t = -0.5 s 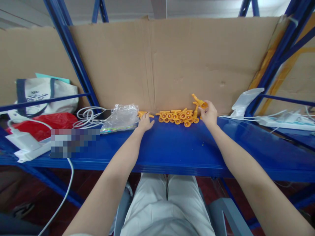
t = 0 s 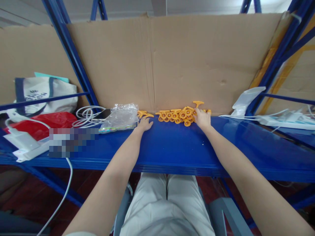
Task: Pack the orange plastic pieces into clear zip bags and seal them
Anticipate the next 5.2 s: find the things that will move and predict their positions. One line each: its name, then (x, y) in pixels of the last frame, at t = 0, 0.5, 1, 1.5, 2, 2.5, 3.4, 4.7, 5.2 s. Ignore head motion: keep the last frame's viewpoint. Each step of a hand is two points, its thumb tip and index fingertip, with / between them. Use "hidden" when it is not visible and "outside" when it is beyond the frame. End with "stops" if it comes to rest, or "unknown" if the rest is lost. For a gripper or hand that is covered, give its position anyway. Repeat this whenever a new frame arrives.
orange T-handle corkscrew: (149, 115) (149, 115) (149, 115) (149, 115) (150, 117) (154, 118) (155, 121) (154, 111) (161, 118)
orange plastic corkscrew sleeve: (209, 112) (209, 112) (209, 112) (209, 112) (209, 112) (209, 112) (206, 115) (215, 95) (183, 116)
left hand: (152, 121)/(150, 118) (149, 121)/(146, 119) (145, 122)/(145, 119) (145, 119)/(146, 119) (147, 114)/(149, 112) (153, 116)/(153, 116) (159, 115)/(154, 121) (155, 111)/(155, 108) (164, 120)/(163, 117)
right hand: (195, 115)/(193, 110) (193, 118)/(192, 111) (194, 118)/(191, 112) (194, 118)/(192, 112) (198, 116)/(197, 110) (210, 115)/(209, 112) (203, 117)/(204, 111) (208, 98)/(208, 93) (185, 120)/(180, 116)

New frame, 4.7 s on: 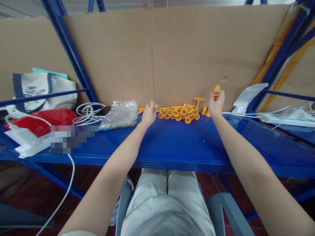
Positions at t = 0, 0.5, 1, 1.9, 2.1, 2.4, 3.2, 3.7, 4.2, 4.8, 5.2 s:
orange T-handle corkscrew: (155, 108) (161, 114) (163, 117) (163, 118) (166, 119) stops
orange plastic corkscrew sleeve: (217, 92) (184, 113) (181, 118) (181, 117) (179, 119) stops
left hand: (155, 108)/(155, 105) (164, 117)/(163, 113) (164, 119)/(162, 116) (163, 120)/(162, 118) (166, 121)/(164, 119) stops
right hand: (209, 95)/(210, 90) (186, 117)/(181, 113) (183, 120)/(181, 117) (186, 120)/(182, 117) (181, 121)/(178, 119) (178, 120)/(176, 118) (178, 114)/(180, 118) (177, 119)/(178, 118) (177, 113)/(177, 119) stops

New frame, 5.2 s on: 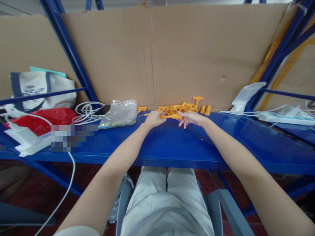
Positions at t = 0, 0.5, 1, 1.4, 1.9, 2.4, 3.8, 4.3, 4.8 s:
orange T-handle corkscrew: (164, 117) (164, 116) (165, 116) (165, 116) (185, 91) (193, 99) (187, 105) stops
orange plastic corkscrew sleeve: (177, 117) (176, 117) (176, 117) (176, 116) (195, 96) (199, 105) (192, 108) stops
orange T-handle corkscrew: (146, 115) (146, 115) (146, 115) (146, 115) (146, 115) (150, 113) (150, 115) (152, 118) (162, 121)
orange plastic corkscrew sleeve: (208, 110) (208, 110) (208, 110) (208, 110) hidden hidden (207, 110) (208, 117) (205, 111)
left hand: (165, 118)/(164, 116) (164, 119)/(163, 117) (165, 119)/(164, 117) (165, 118)/(164, 116) (153, 111)/(151, 103) (149, 118)/(147, 116) (150, 121)/(154, 119) (152, 121)/(153, 117) (158, 124)/(158, 123)
right hand: (176, 111)/(177, 120) (176, 117)/(178, 118) (177, 111)/(178, 120) (176, 112)/(177, 118) (191, 97)/(194, 95) (197, 107)/(196, 101) (203, 112)/(201, 109) (205, 114)/(208, 108) (204, 116)/(207, 114)

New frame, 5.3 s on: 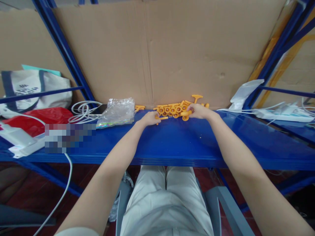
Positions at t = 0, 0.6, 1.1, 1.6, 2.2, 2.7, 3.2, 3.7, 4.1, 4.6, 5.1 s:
orange plastic corkscrew sleeve: (186, 113) (182, 116) (178, 116) (178, 116) (177, 116) (177, 115) (177, 116) (177, 115) (176, 115) (177, 115) (176, 112)
left hand: (158, 121)/(159, 118) (160, 121)/(161, 119) (164, 120)/(165, 115) (163, 119)/(164, 114) (163, 120)/(164, 115) (163, 120)/(163, 114) (163, 119)/(164, 115) (162, 119)/(164, 114) (162, 119)/(163, 113) (162, 119)/(164, 114) (164, 117)/(164, 111)
right hand: (189, 116)/(186, 112) (186, 118)/(182, 114) (180, 117)/(180, 111) (176, 113)/(181, 115) (179, 112)/(181, 116) (178, 114)/(180, 116) (177, 114)/(179, 116) (178, 109)/(179, 119) (177, 110)/(180, 120) (177, 108)/(180, 121) (176, 109)/(179, 111)

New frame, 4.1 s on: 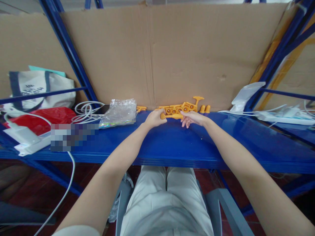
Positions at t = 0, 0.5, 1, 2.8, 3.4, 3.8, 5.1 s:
orange T-handle corkscrew: (165, 116) (165, 117) (165, 115) (190, 104) stops
orange plastic corkscrew sleeve: (178, 116) (178, 116) (177, 113) hidden (199, 114) (200, 115) (201, 116)
orange T-handle corkscrew: (141, 108) (141, 108) (141, 108) (141, 108) (141, 108) (141, 108) (148, 115)
orange T-handle corkscrew: hidden hidden hidden (139, 110) (139, 110) (139, 110) (146, 115)
left hand: (163, 120)/(165, 114) (164, 120)/(165, 114) (165, 118)/(165, 112) (147, 117)/(143, 116) (148, 117)/(143, 115) (144, 114)/(140, 111) (152, 120)/(153, 121)
right hand: (178, 111)/(181, 121) (179, 109)/(181, 122) (178, 110)/(180, 113) unknown

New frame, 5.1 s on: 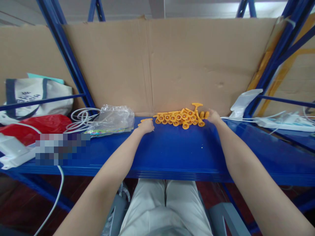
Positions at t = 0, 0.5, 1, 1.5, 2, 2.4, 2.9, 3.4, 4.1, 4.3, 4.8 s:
orange T-handle corkscrew: (147, 122) (145, 123) (149, 125) (151, 128) (155, 125) (160, 123) (162, 124) stops
orange T-handle corkscrew: (145, 122) (146, 127) (146, 129) (150, 136) stops
orange plastic corkscrew sleeve: (207, 115) (205, 116) (207, 115) (209, 114) (199, 106) (180, 125) (177, 125) stops
left hand: (151, 127)/(152, 128) (147, 123)/(147, 120) (148, 127)/(150, 123) (147, 129)/(151, 128) (148, 127)/(154, 124) (155, 125)/(159, 123) (158, 126)/(161, 123) (156, 125)/(160, 122) (162, 127)/(164, 125) stops

